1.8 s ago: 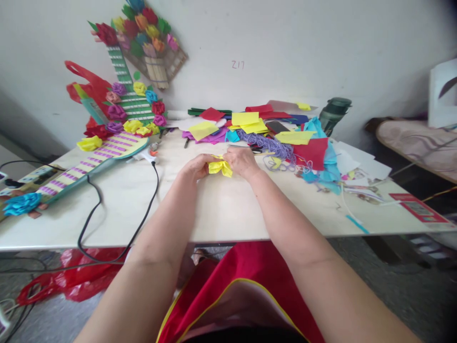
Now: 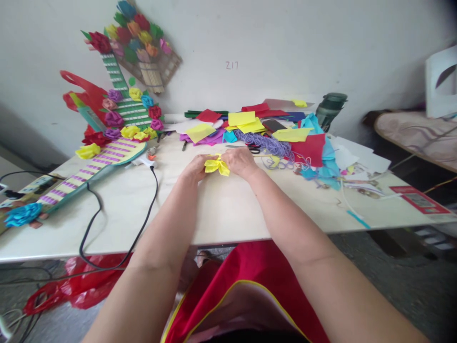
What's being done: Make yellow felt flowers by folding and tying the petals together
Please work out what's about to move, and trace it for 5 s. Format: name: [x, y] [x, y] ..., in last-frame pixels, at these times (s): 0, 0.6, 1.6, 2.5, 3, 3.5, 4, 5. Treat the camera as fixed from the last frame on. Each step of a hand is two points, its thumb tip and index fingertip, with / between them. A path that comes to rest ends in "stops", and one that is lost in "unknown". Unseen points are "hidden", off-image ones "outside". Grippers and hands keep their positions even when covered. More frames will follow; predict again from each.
yellow felt flower: [217, 166] [219, 163] [221, 161] [221, 161] [219, 160] [217, 154] [222, 159] [219, 157]
thin wooden stick: hidden [243, 147] hidden [247, 154] [238, 148] [236, 141] [242, 148] [251, 147]
left hand: [220, 157]/[216, 158] [222, 155]/[216, 155] [225, 155]/[219, 155] [225, 156]/[219, 156] [222, 154]/[215, 153] [215, 148]/[210, 150] [222, 152]/[217, 153] [219, 151]/[214, 151]
right hand: [226, 159]/[223, 161] [224, 156]/[221, 156] [225, 155]/[223, 154] [224, 155]/[225, 158] [228, 149]/[225, 149] [230, 136]/[234, 153] [233, 147]/[233, 153] [246, 146]/[247, 148]

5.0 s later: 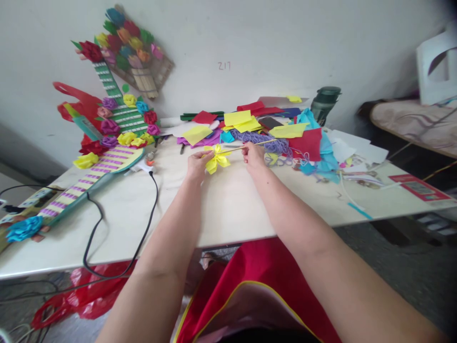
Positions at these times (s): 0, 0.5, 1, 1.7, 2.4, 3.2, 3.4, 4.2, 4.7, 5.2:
thin wooden stick: [248, 146] [247, 144] [252, 145] [239, 155] [235, 155] [234, 149] [234, 147] [227, 144] stops
right hand: [244, 145]/[244, 148] [245, 143]/[243, 144] [249, 140]/[248, 145] [226, 143]/[230, 154] [222, 156]/[225, 156] [224, 157]/[227, 155] stops

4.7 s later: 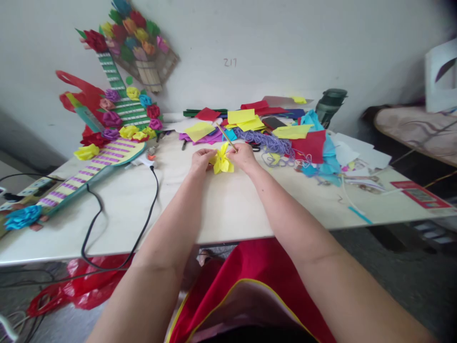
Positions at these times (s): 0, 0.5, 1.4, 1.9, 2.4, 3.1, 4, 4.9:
yellow felt flower: [222, 159] [222, 159] [223, 158] [223, 160] [222, 161] [232, 170] [230, 163] [226, 168]
left hand: [219, 150]/[213, 153] [217, 150]/[213, 150] [220, 151]/[217, 151] [219, 151]/[217, 152] [216, 157]/[216, 143] [224, 164]/[222, 156] [222, 157]/[221, 149] [229, 159]/[222, 155]

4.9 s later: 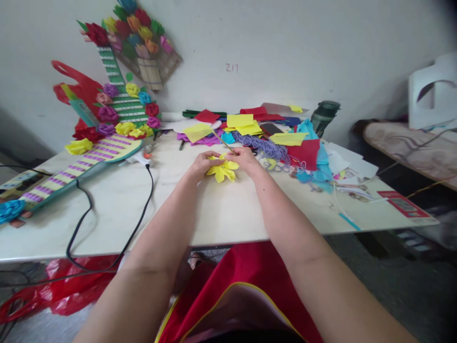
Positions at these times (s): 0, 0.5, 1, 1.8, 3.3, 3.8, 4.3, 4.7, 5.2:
thin wooden stick: [228, 145] [225, 146] [227, 153] hidden [226, 158] [226, 158] [226, 158] [225, 158] [242, 136]

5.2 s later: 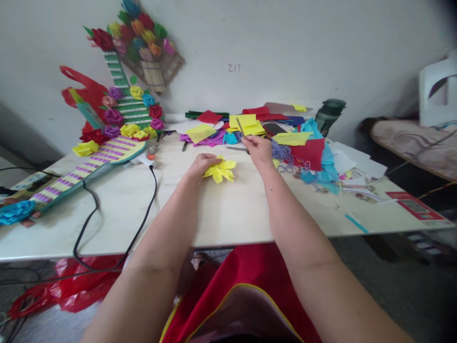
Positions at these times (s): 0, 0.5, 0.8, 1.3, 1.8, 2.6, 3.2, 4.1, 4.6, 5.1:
thin wooden stick: [244, 136] [230, 144] [228, 145] [226, 154] [228, 155] stops
right hand: [241, 140]/[238, 140] [232, 153]/[230, 152] [233, 150]/[228, 152] [229, 156]/[228, 161] [230, 156]/[229, 161] [227, 158]/[223, 157] [225, 161]/[221, 160] stops

